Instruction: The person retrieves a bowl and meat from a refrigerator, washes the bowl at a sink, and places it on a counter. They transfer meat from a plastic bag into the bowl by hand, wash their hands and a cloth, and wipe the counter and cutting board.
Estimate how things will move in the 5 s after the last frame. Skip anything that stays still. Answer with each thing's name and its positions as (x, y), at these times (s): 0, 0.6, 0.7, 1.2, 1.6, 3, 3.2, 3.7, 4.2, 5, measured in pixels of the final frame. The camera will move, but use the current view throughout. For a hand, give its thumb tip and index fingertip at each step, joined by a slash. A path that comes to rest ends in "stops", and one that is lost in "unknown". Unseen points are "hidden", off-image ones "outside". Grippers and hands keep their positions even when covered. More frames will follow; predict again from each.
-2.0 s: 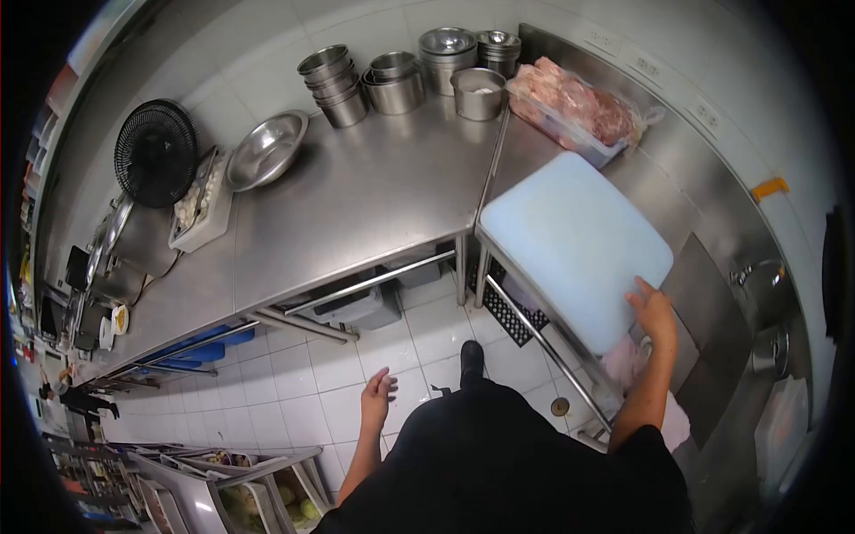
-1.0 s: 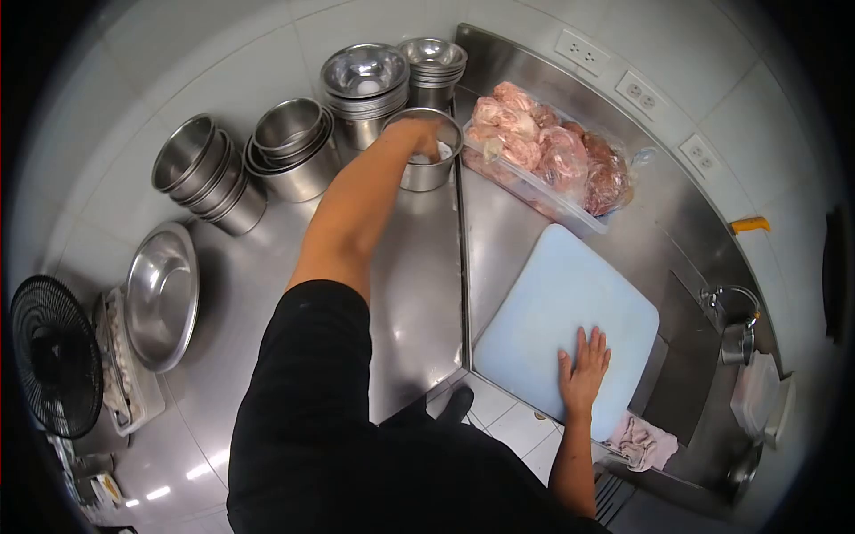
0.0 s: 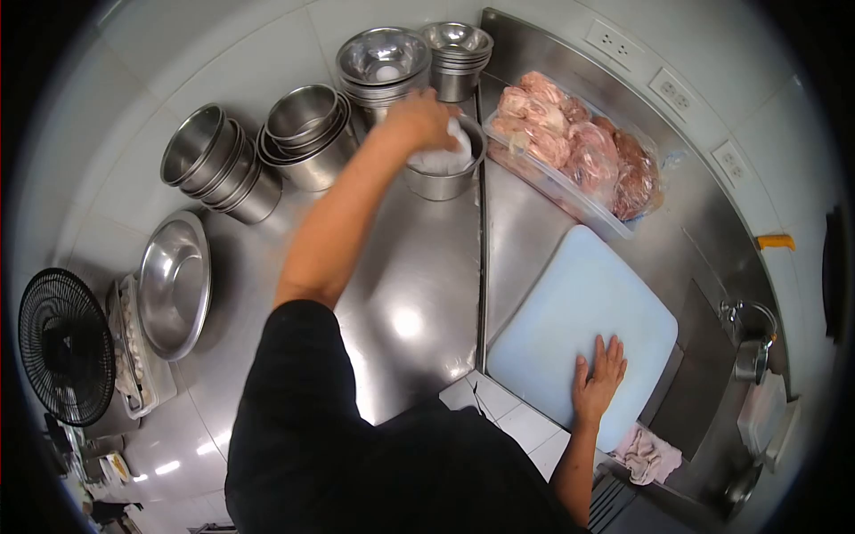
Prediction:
white egg: (386, 72) (388, 65) (388, 64) (389, 59) hidden (409, 362) (421, 402) (418, 243) (391, 56) hidden
left hand: (460, 147)/(458, 111) (411, 59)/(403, 47) (402, 65)/(392, 55) (401, 41)/(399, 48) (393, 94)/(382, 83) (393, 352)/(409, 341) (412, 402)/(415, 384) (436, 262)/(409, 218) (394, 63)/(381, 49) (460, 44)/(450, 22)

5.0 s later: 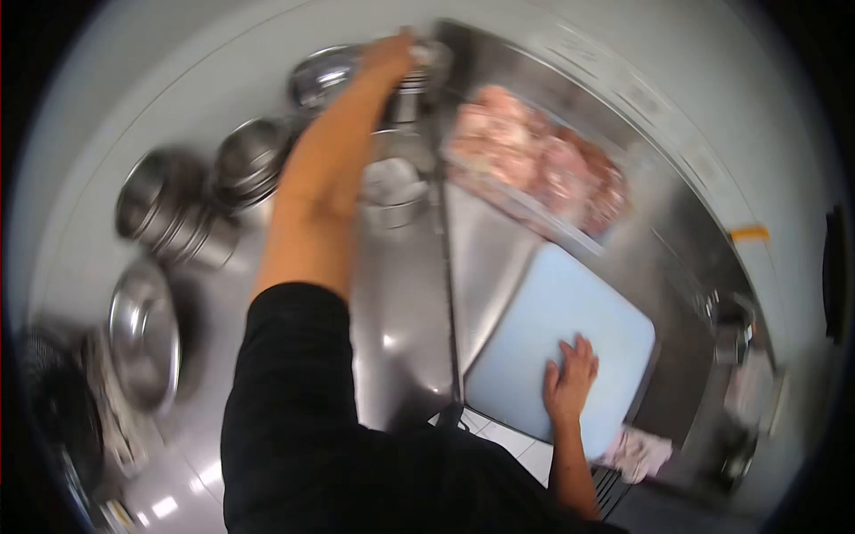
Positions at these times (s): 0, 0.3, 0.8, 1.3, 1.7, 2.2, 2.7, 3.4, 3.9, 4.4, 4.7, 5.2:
stack of small steel pots: (248, 154) (248, 154) (248, 154) (248, 154) (248, 154) (248, 154) (274, 152) (367, 365) (379, 369) (326, 376) (199, 369) (225, 357)
large nested steel pots: (251, 195) (251, 195) (251, 195) (251, 195) (251, 195) (251, 195) (292, 197) (379, 410) (389, 413) (369, 402) (362, 389) (345, 327)
deep steel bowl: hidden hidden hidden hidden hidden hidden hidden hidden hidden (368, 507) (368, 507) (339, 387)
left hand: (414, 61)/(403, 37) (437, 54)/(444, 42) (457, 82)/(462, 73) (367, 382)/(354, 368) (334, 418)/(320, 412) (264, 198)/(233, 184) (250, 174)/(228, 161) (325, 386)/(303, 349) (338, 391)/(324, 358) (261, 435)/(226, 388) (176, 431)/(153, 398) (217, 415)/(181, 421)
right hand: (553, 366)/(564, 346) (552, 370)/(565, 351) (553, 361)/(566, 341) (543, 367)/(554, 343) (541, 382)/(546, 358) (541, 377)/(545, 356) (542, 372)/(548, 354) (422, 411)/(422, 360) (441, 420)/(439, 368) (432, 408)/(418, 360) (424, 373)/(413, 327) (357, 273)/(346, 246)

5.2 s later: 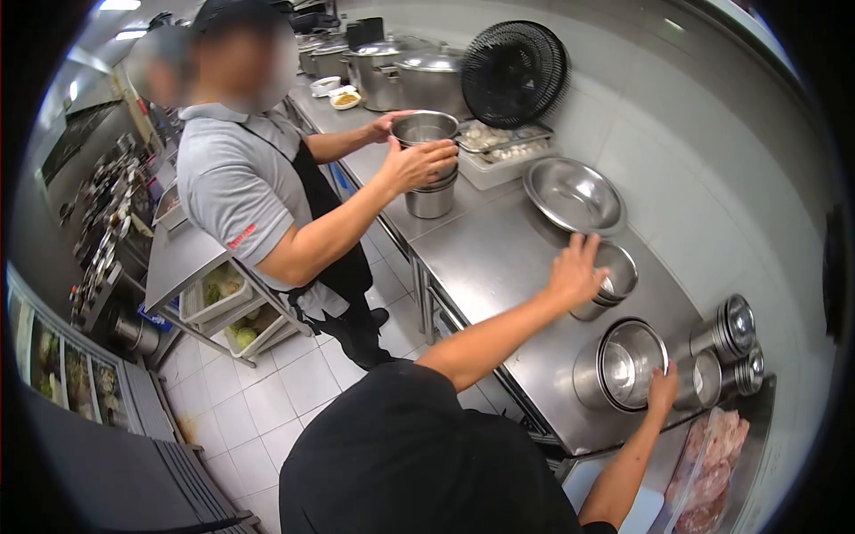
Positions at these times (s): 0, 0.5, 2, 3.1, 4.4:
large nested steel pots: (613, 368) (624, 353) outside (668, 510) (671, 502)
deep steel bowl: (629, 364) (623, 359) outside outside outside
left hand: (601, 273)/(591, 240) (605, 333)/(620, 302) outside (643, 501)/(631, 498) (649, 512)/(630, 507)
right hand: (658, 370)/(669, 360) (659, 366)/(673, 356) outside outside outside

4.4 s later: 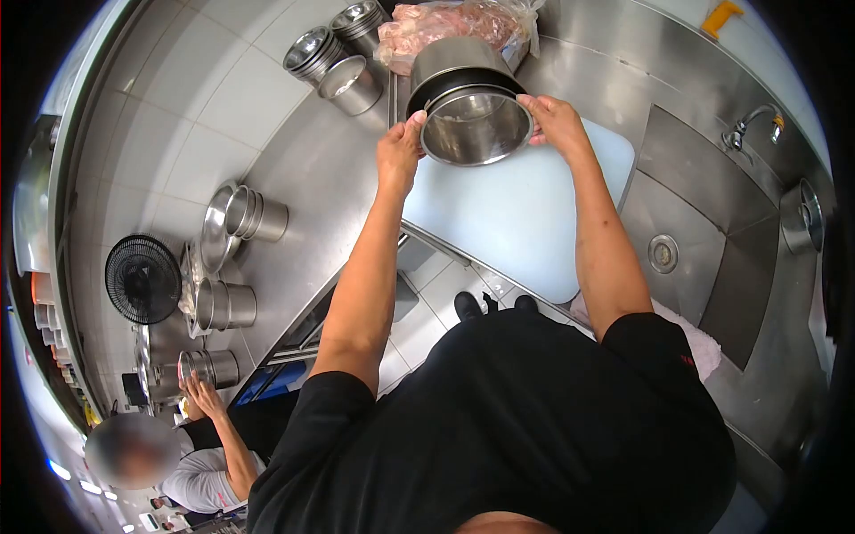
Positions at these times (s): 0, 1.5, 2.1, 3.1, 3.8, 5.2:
stack of small steel pots: (256, 216) (256, 216) (256, 216) (256, 216) (229, 177) (275, 103)
large nested steel pots: (461, 71) (522, 93) (705, 88) (295, 117) stops
deep steel bowl: (474, 124) (759, 265) (779, 304) (564, 157) (535, 136) (532, 124)
left hand: (420, 112)/(424, 137) (486, 72)/(501, 36) (656, 73)/(704, 47) (254, 187)/(236, 196) (217, 202)/(216, 194) (369, 133)/(367, 122)
right hand: (519, 95)/(530, 120) (771, 305)/(778, 293) (773, 353)/(799, 348) (607, 155)/(612, 122) (540, 176)/(569, 151) (519, 167)/(547, 165)

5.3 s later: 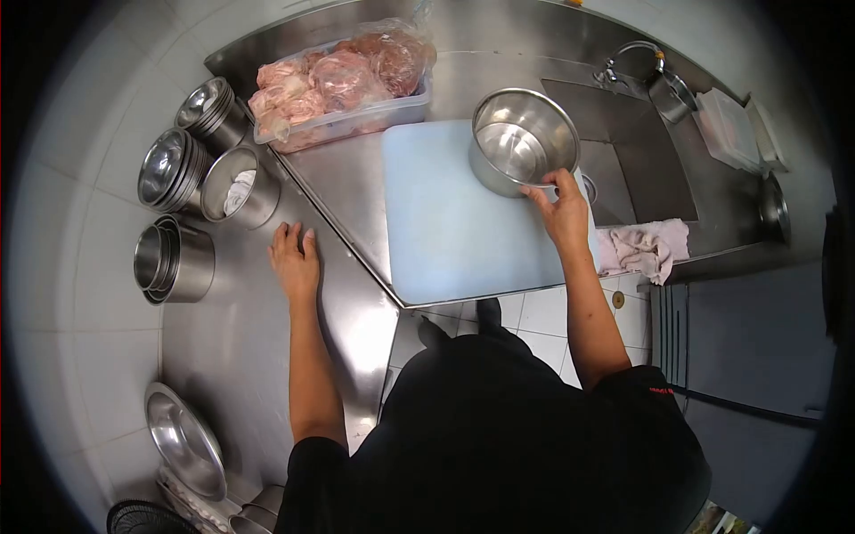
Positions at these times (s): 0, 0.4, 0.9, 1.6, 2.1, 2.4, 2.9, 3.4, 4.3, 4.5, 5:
deep steel bowl: (522, 143) (493, 159) (497, 168) (495, 164) (496, 162) stops
plastic bag of raw meat: (297, 105) (297, 105) (297, 105) (297, 105) (297, 105) (297, 105) (310, 104) (310, 100) (341, 17) (519, 14) (683, 131)
left hand: (309, 234)/(295, 224) (311, 236)/(299, 225) (330, 145)/(301, 136) (294, 90)/(271, 77) (303, 89)/(288, 78) (301, 84)/(285, 77) (317, 103)/(304, 82) (316, 98)/(304, 86) outside outside (683, 124)/(670, 98)
right hand: (527, 192)/(548, 182) (523, 211)/(537, 194) (538, 213)/(553, 189) (530, 211)/(542, 192) (525, 213)/(540, 192) (524, 211)/(538, 191) (524, 212)/(539, 192) (524, 209)/(541, 192) (472, 113)/(495, 29) (525, 65)/(554, 22) (666, 136)/(678, 134)

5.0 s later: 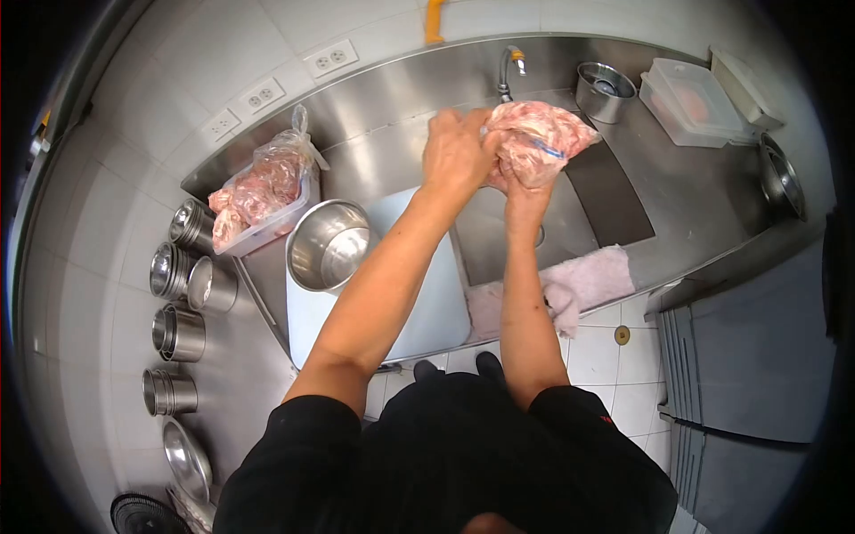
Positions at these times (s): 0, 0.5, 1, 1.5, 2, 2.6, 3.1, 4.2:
plastic bag of raw meat: (534, 142) (522, 162) (521, 192) (523, 217) (515, 202) (306, 177) (323, 226) (322, 235)
left hand: (503, 139)/(481, 115) (515, 129)/(511, 113) (533, 155)/(530, 138) (528, 186)/(515, 167) (476, 168)/(479, 155) (261, 175)/(265, 162) (283, 214)/(287, 202) (284, 199)/(287, 190)
right hand: (503, 161)/(537, 146) (539, 204)/(545, 184) (546, 167)/(543, 155) (555, 187)/(548, 172) (574, 188)/(568, 171) (349, 185)/(345, 178) (328, 194)/(322, 188) (282, 214)/(285, 210)

